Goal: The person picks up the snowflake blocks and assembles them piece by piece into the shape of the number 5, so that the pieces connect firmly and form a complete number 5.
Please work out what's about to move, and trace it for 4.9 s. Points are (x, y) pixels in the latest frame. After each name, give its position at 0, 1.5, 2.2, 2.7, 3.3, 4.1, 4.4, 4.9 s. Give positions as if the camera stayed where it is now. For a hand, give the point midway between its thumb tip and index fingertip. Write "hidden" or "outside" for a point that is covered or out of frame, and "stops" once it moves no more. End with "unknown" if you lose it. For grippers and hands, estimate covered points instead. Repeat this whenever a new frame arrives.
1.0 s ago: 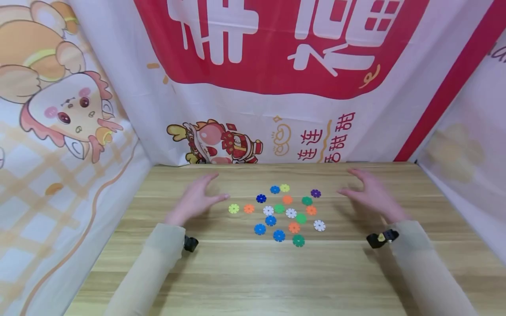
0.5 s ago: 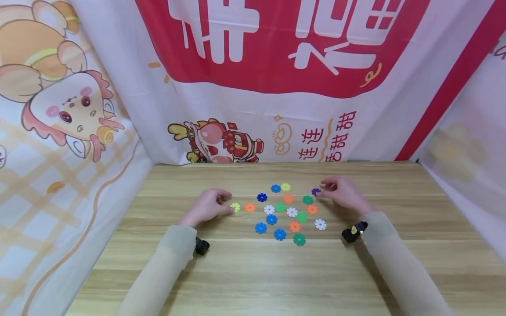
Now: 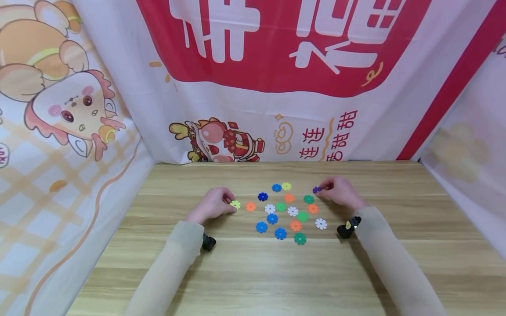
yellow snowflake block: (236, 205) (254, 189) (268, 192) (274, 194) (275, 196) stops
purple snowflake block: (317, 190) (308, 183) (289, 189) (284, 193) (283, 195) stops
left hand: (232, 204) (248, 191) (263, 194) (268, 195) (269, 198) stops
right hand: (314, 191) (306, 181) (287, 187) (282, 190) stops

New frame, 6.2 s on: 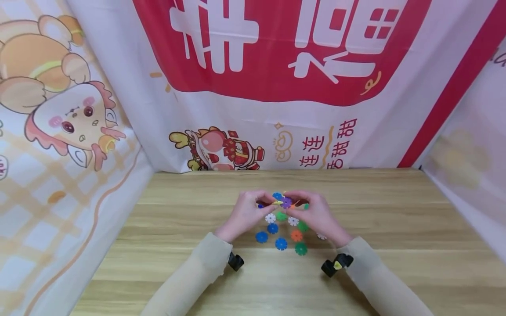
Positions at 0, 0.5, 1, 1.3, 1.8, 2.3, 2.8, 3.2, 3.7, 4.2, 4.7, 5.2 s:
yellow snowflake block: (278, 203) (278, 203) (283, 200) (287, 199) (289, 200) (292, 200) (293, 199) (289, 199) (287, 202) (286, 203) (287, 202) (291, 200)
purple snowflake block: (286, 203) (286, 204) (292, 200) (296, 199) (297, 200) (300, 199) (301, 197) (298, 197) (296, 201) (296, 200) stops
orange snowflake block: (252, 215) (252, 215) (252, 215) (252, 215) (250, 215) (263, 203) (280, 201) stops
left hand: (273, 204) (273, 205) (260, 202) (250, 211) (249, 216) (261, 202) (274, 200) (273, 200) (275, 199) (275, 200) (275, 197) (273, 194)
right hand: (279, 203) (277, 204) (283, 200) (287, 199) (289, 201) (293, 199) (294, 199) (290, 198) stops

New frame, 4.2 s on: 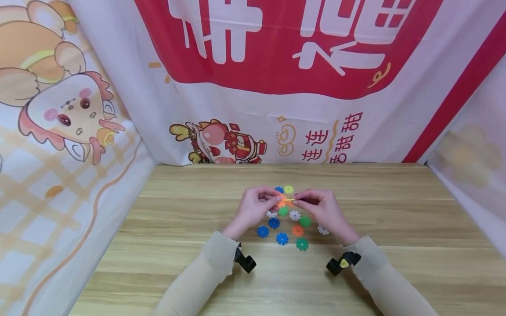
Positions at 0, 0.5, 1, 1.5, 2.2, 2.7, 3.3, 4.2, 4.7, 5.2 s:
yellow snowflake block: (289, 199) (289, 198) (293, 197) (296, 197) (297, 197) (297, 197) (298, 197) (297, 200) (295, 201) (298, 204)
purple snowflake block: (299, 197) (299, 197) (302, 198) (305, 199) (306, 199) (306, 199) (308, 198) (305, 201) (304, 202) (307, 206)
dark blue snowflake block: (264, 201) (264, 201) (264, 201) (264, 201) (265, 200) (265, 199) (267, 194) (272, 198) (276, 201) (278, 203)
left hand: (277, 196) (277, 193) (275, 190) (260, 192) (262, 199) (262, 197) (264, 195) (270, 199) (272, 201) (275, 203)

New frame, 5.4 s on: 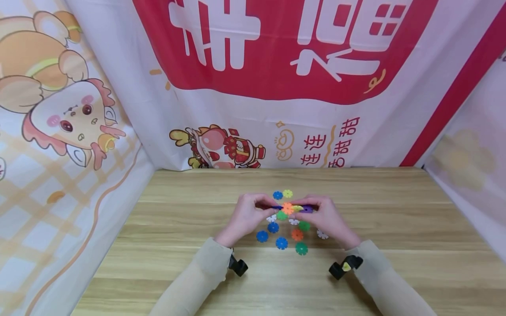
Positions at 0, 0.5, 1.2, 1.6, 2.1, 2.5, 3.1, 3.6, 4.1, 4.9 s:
yellow snowflake block: (297, 208) (299, 209) (299, 209) (305, 205) (307, 205) stops
purple snowflake block: (307, 209) (308, 209) (307, 210) (315, 206) stops
orange snowflake block: (288, 208) (289, 210) (289, 210) (296, 205) stops
dark blue snowflake block: (277, 207) (280, 210) (280, 209) (286, 205) (286, 205) stops
left hand: (274, 207) (275, 210) (276, 209) (270, 195) (274, 189) (275, 193) (275, 193) (272, 191) (269, 196) (271, 200)
right hand: (286, 208) (286, 211) (284, 209) (292, 205) stops

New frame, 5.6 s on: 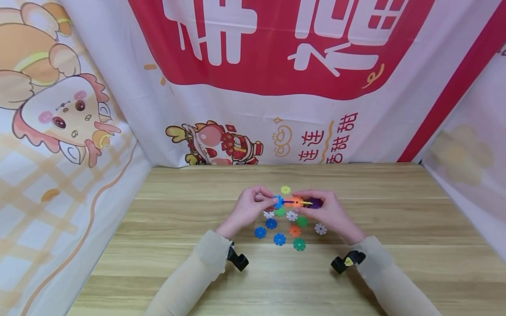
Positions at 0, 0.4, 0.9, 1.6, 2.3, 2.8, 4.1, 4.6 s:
blue snowflake block: (278, 202) (280, 204) (282, 202) (281, 200) (283, 197) stops
white snowflake block: (269, 213) (269, 213) (269, 213) (269, 213) (269, 213) (269, 212) (272, 202) (276, 200)
left hand: (271, 197) (273, 200) (275, 199) (273, 194) (264, 207) (266, 211) (269, 202) (273, 200)

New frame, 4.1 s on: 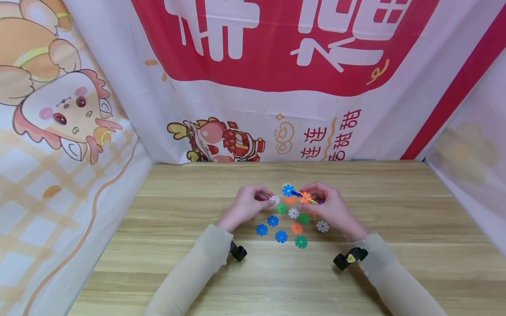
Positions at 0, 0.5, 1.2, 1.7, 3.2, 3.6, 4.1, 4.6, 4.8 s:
yellow snowflake block: (313, 202) (310, 203) (304, 214) (299, 222) stops
purple snowflake block: (320, 201) (317, 208) (313, 218) (301, 231) stops
orange snowflake block: (305, 197) (303, 200) (301, 204) (297, 213) (299, 214) stops
dark blue snowflake block: (296, 194) (295, 196) (295, 196) (295, 202) (299, 204) stops
blue snowflake block: (288, 190) (287, 191) (289, 189) (292, 193) (299, 195) stops
white snowflake block: (274, 200) (278, 197) (281, 194) (283, 196) (289, 195) stops
left hand: (271, 199) (275, 198) (276, 195) (279, 196) (278, 199) (281, 207) stops

